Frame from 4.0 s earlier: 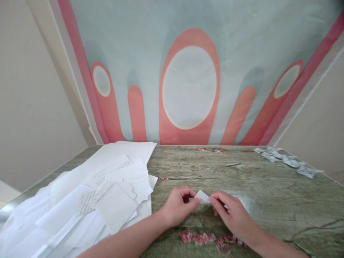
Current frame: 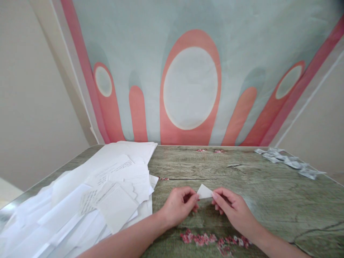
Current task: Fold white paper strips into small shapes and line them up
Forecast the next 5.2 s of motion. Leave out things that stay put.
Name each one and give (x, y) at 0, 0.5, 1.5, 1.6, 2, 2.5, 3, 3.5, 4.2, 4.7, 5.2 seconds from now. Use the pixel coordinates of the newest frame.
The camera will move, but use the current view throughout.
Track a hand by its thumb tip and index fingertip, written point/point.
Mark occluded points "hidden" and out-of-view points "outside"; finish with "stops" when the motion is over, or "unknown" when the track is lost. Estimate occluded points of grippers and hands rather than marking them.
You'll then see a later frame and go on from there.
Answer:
small folded white paper: (204, 192) (204, 193) (205, 204) (206, 205) (207, 202) (206, 202) (206, 204) stops
left hand: (200, 196)/(198, 205) (202, 198)/(198, 207) (203, 212)/(209, 196) (203, 213)/(210, 196) (207, 211)/(215, 200) (210, 210)/(214, 198) (209, 208)/(212, 197) (200, 206)/(212, 198) (203, 215)/(204, 201) (209, 227)/(205, 204) (208, 227)/(204, 204)
right hand: (213, 195)/(213, 203) (214, 195)/(215, 204) (209, 206)/(213, 218) (210, 207)/(214, 218) (208, 206)/(209, 210) (209, 204)/(209, 209) (210, 204)/(207, 204) (211, 204)/(204, 203) (212, 211)/(204, 208) (213, 214)/(204, 208) (211, 211)/(206, 205)

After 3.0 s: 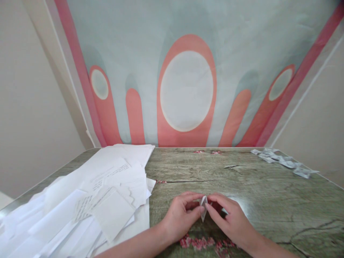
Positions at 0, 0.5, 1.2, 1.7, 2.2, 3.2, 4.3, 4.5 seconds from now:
left hand: (207, 211)/(209, 199) (198, 209)/(210, 201) (201, 218)/(202, 204) (207, 230)/(203, 206) (206, 231)/(202, 206) (214, 250)/(208, 214) (198, 212)/(194, 212) (198, 211)/(194, 211)
right hand: (208, 207)/(204, 207) (209, 206)/(202, 205) (210, 213)/(202, 210) (211, 216)/(202, 211) (209, 213)/(204, 208) (211, 212)/(200, 202) (208, 213)/(204, 213) (209, 213)/(205, 214)

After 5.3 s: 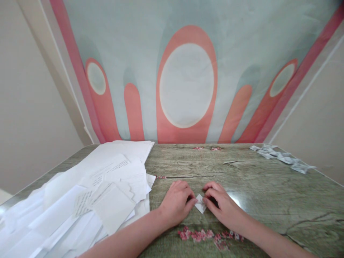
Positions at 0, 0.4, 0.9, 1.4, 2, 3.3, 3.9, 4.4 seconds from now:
left hand: (197, 201)/(194, 201) (196, 199)/(192, 200) (196, 200)/(192, 200) (196, 200)/(196, 197) (201, 210)/(204, 206) (198, 221)/(202, 204) (196, 220)/(195, 206) (197, 221)/(196, 205)
right hand: (207, 198)/(206, 204) (207, 199)/(208, 203) (207, 199)/(208, 201) (206, 199)/(207, 201) (207, 200)/(207, 201) (211, 210)/(200, 206) stops

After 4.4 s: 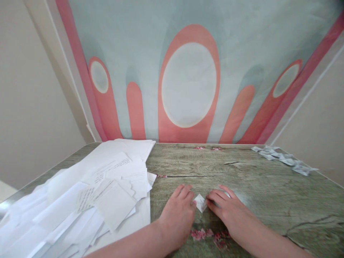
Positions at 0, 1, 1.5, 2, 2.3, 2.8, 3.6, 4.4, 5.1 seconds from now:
left hand: (196, 219)/(196, 204) (193, 213)/(193, 201) (195, 212)/(196, 204) (195, 207)/(200, 203) (195, 206)/(199, 203) (193, 206)/(201, 201) (200, 196)/(203, 189) (197, 204)/(199, 204) (196, 206)/(197, 207)
right hand: (213, 210)/(205, 206) (210, 206)/(200, 199) (210, 207)/(200, 199) (209, 204)/(200, 197) (210, 203)/(202, 199) (210, 201)/(201, 198) (213, 206)/(203, 199) (209, 203)/(205, 206) (207, 205)/(204, 207)

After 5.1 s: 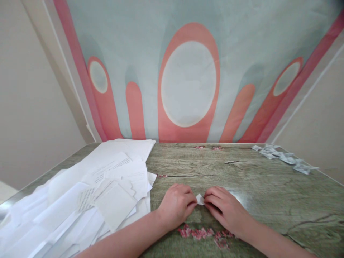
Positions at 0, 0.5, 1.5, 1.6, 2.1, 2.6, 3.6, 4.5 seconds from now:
left hand: (196, 205)/(197, 206) (197, 201)/(198, 203) (196, 200)/(193, 198) (196, 200)/(193, 197) (197, 200)/(199, 195) (200, 205)/(202, 199) (204, 216)/(202, 197) (201, 213)/(200, 197)
right hand: (208, 204)/(204, 206) (206, 202)/(207, 208) (207, 200)/(209, 203) (207, 200)/(209, 202) (207, 199)/(209, 201) (207, 198)/(209, 201) (214, 209)/(208, 206) (207, 206)/(201, 204)

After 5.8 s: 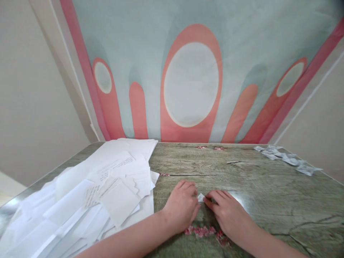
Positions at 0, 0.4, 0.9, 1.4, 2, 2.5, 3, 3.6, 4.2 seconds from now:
left hand: (201, 206)/(198, 206) (202, 205)/(205, 201) (201, 198)/(208, 194) (204, 203)/(208, 193) (207, 204)/(209, 197) (202, 201)/(207, 194) (199, 202)/(206, 199) (200, 210)/(202, 200) (202, 220)/(204, 206)
right hand: (212, 207)/(205, 205) (212, 206)/(202, 202) (209, 202)/(204, 192) (209, 201)/(204, 194) (208, 201)/(206, 197) (211, 202)/(203, 196) (210, 202)/(201, 200) (210, 207)/(202, 206) (215, 208)/(204, 205)

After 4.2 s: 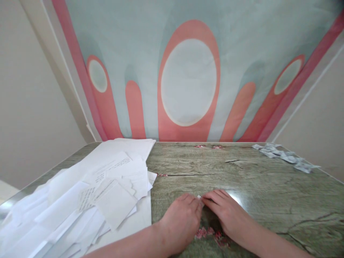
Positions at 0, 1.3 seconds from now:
left hand: (200, 221)/(203, 207) (201, 205)/(200, 206)
right hand: (213, 209)/(202, 206) (206, 205)/(202, 205)

